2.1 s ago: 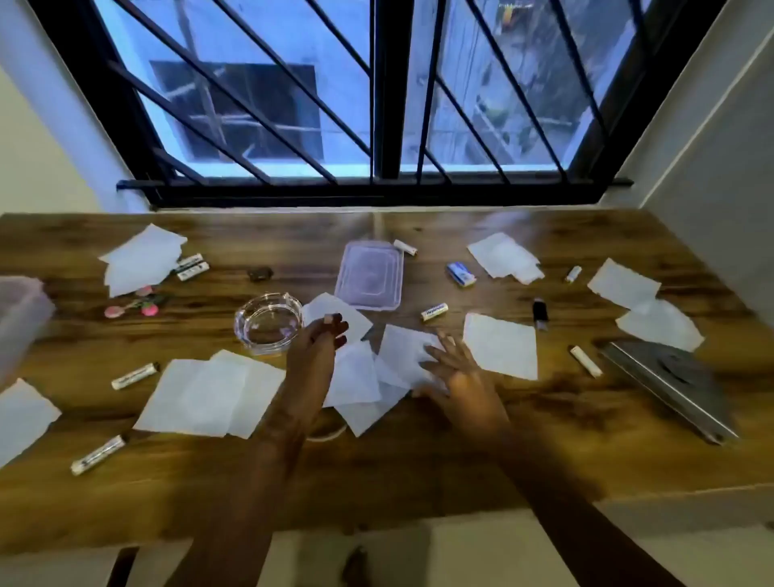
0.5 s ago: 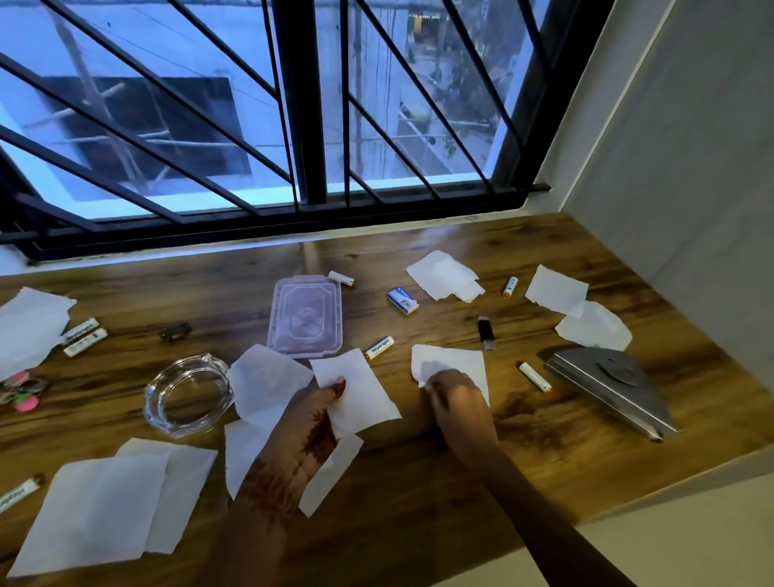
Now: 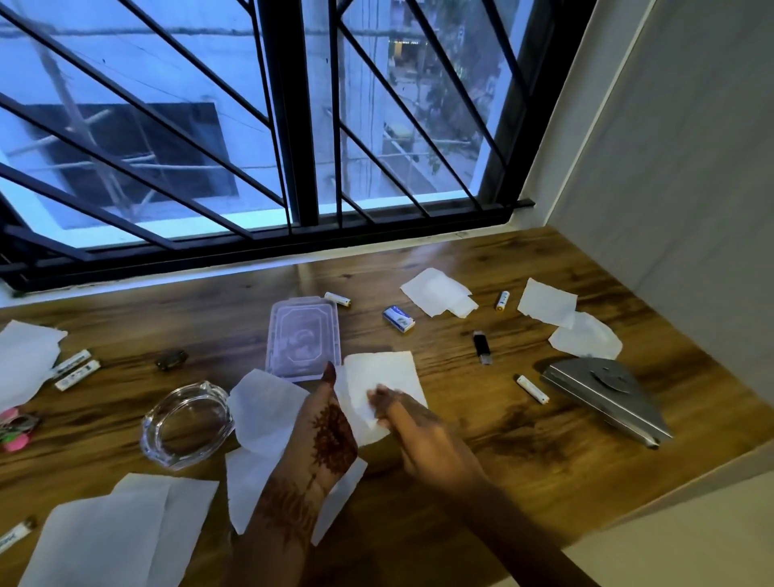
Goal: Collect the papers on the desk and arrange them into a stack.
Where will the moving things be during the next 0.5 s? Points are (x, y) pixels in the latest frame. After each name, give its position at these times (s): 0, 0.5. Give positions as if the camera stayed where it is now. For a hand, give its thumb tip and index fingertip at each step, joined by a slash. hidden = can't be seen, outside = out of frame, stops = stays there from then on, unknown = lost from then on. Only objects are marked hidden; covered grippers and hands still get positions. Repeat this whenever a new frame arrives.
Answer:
left hand: (346, 363)/(370, 391) (368, 372)/(378, 378)
right hand: (396, 436)/(373, 392) (405, 377)/(394, 359)

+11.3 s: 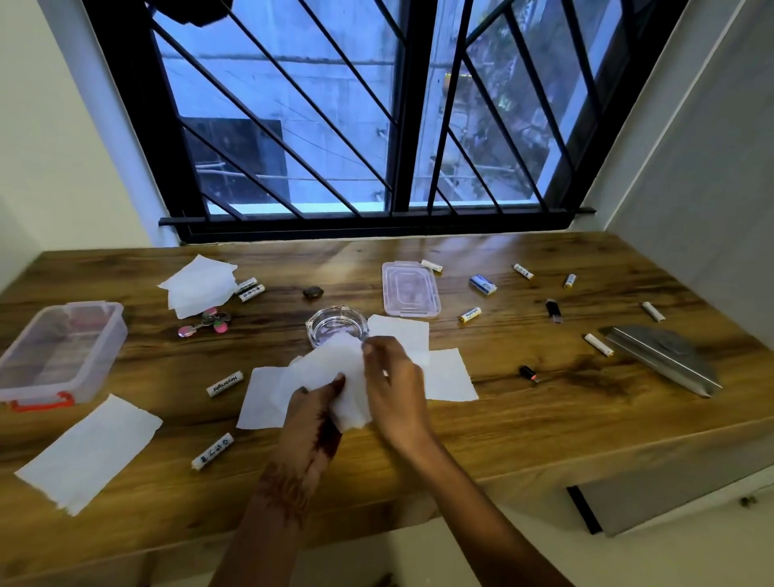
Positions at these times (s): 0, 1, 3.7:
stack of white tissue papers: (329, 378) (344, 373) (196, 366)
white tissue paper: (447, 375) (431, 325) hidden
white tissue paper: (266, 397) (266, 397) (288, 401)
left hand: (342, 373)/(347, 376) (340, 366)/(348, 363) (181, 359)/(192, 378)
right hand: (371, 344)/(364, 338) (428, 323)/(434, 313) (327, 390)/(346, 385)

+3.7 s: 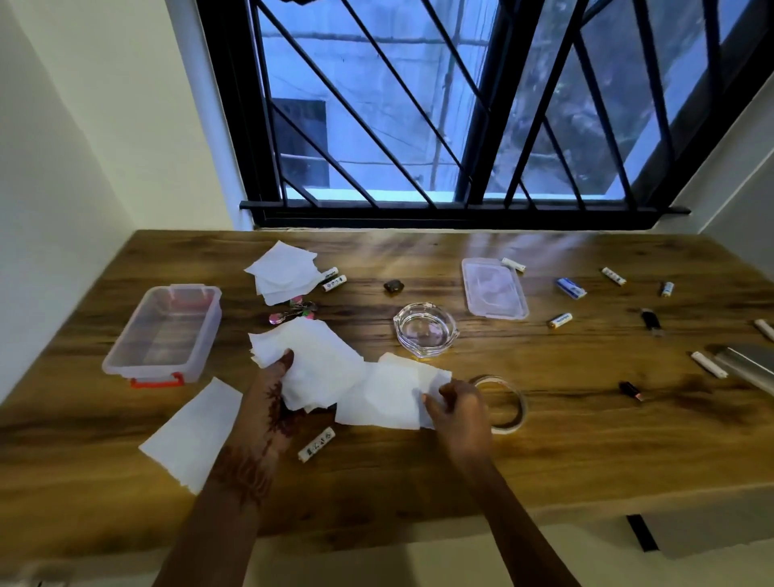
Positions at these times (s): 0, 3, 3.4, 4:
stack of white tissue papers: (308, 361) hidden hidden (226, 298)
white tissue paper: (284, 271) hidden (275, 256) hidden

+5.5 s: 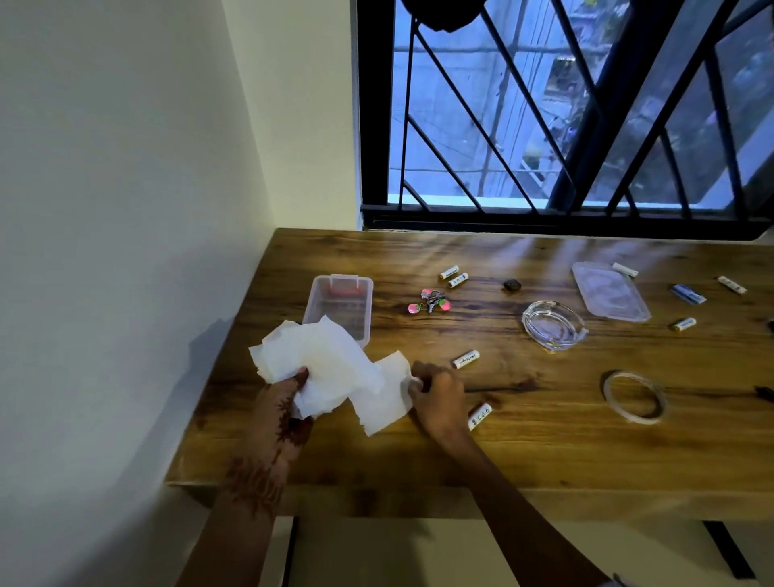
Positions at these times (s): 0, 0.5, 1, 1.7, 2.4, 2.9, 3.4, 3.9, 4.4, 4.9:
stack of white tissue papers: (314, 362) (334, 369) (361, 367) (483, 341) (695, 346) outside outside outside outside outside
white tissue paper: (385, 393) (408, 317) hidden hidden hidden hidden hidden hidden hidden hidden
left hand: (303, 377)/(308, 373) (323, 381)/(330, 372) (338, 349)/(359, 355) unknown
right hand: (412, 375)/(416, 369) (402, 326)/(403, 334) (332, 395)/(329, 359) (511, 350)/(499, 333) outside outside outside outside outside outside

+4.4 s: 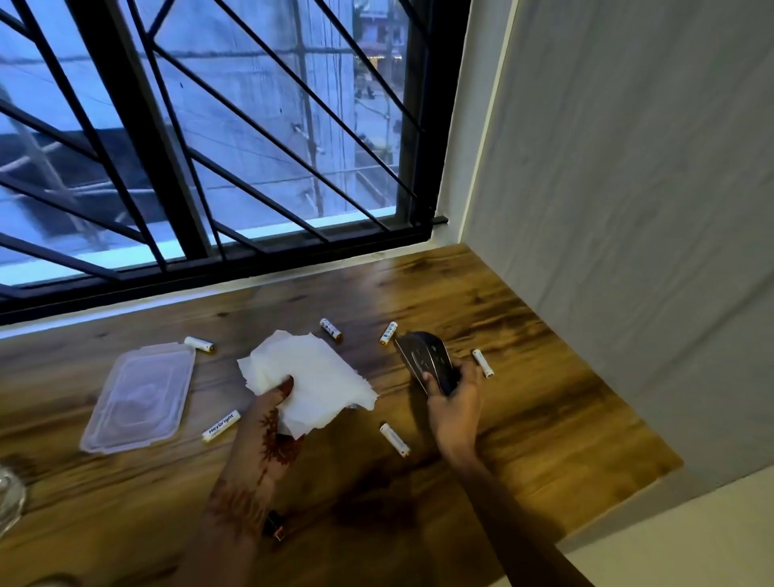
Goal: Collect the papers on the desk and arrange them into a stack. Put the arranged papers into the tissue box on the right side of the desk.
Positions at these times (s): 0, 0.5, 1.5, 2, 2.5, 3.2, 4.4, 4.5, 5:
stack of white tissue papers: (307, 379) (345, 357) (444, 302) (429, 336) (416, 337) (433, 355) (444, 356) (453, 340) (488, 265)
metal tissue holder: (427, 361) (452, 357) (452, 357) (452, 357) (452, 357) (452, 357) (445, 341) (460, 323) (495, 232)
left hand: (295, 375)/(305, 369) (330, 349)/(335, 351) (413, 291)/(414, 282) (407, 311)/(416, 310) (397, 303)/(396, 306) (401, 330)/(408, 328) (441, 396)/(443, 369) (448, 378)/(451, 354) (480, 296)/(490, 277)
right hand: (425, 376)/(446, 356) (383, 330)/(381, 327) (464, 319)/(476, 304) (460, 364)/(456, 344) (451, 361)/(446, 345) (455, 394)/(456, 384) (442, 394)/(457, 364) (452, 378)/(465, 350) (486, 290)/(497, 269)

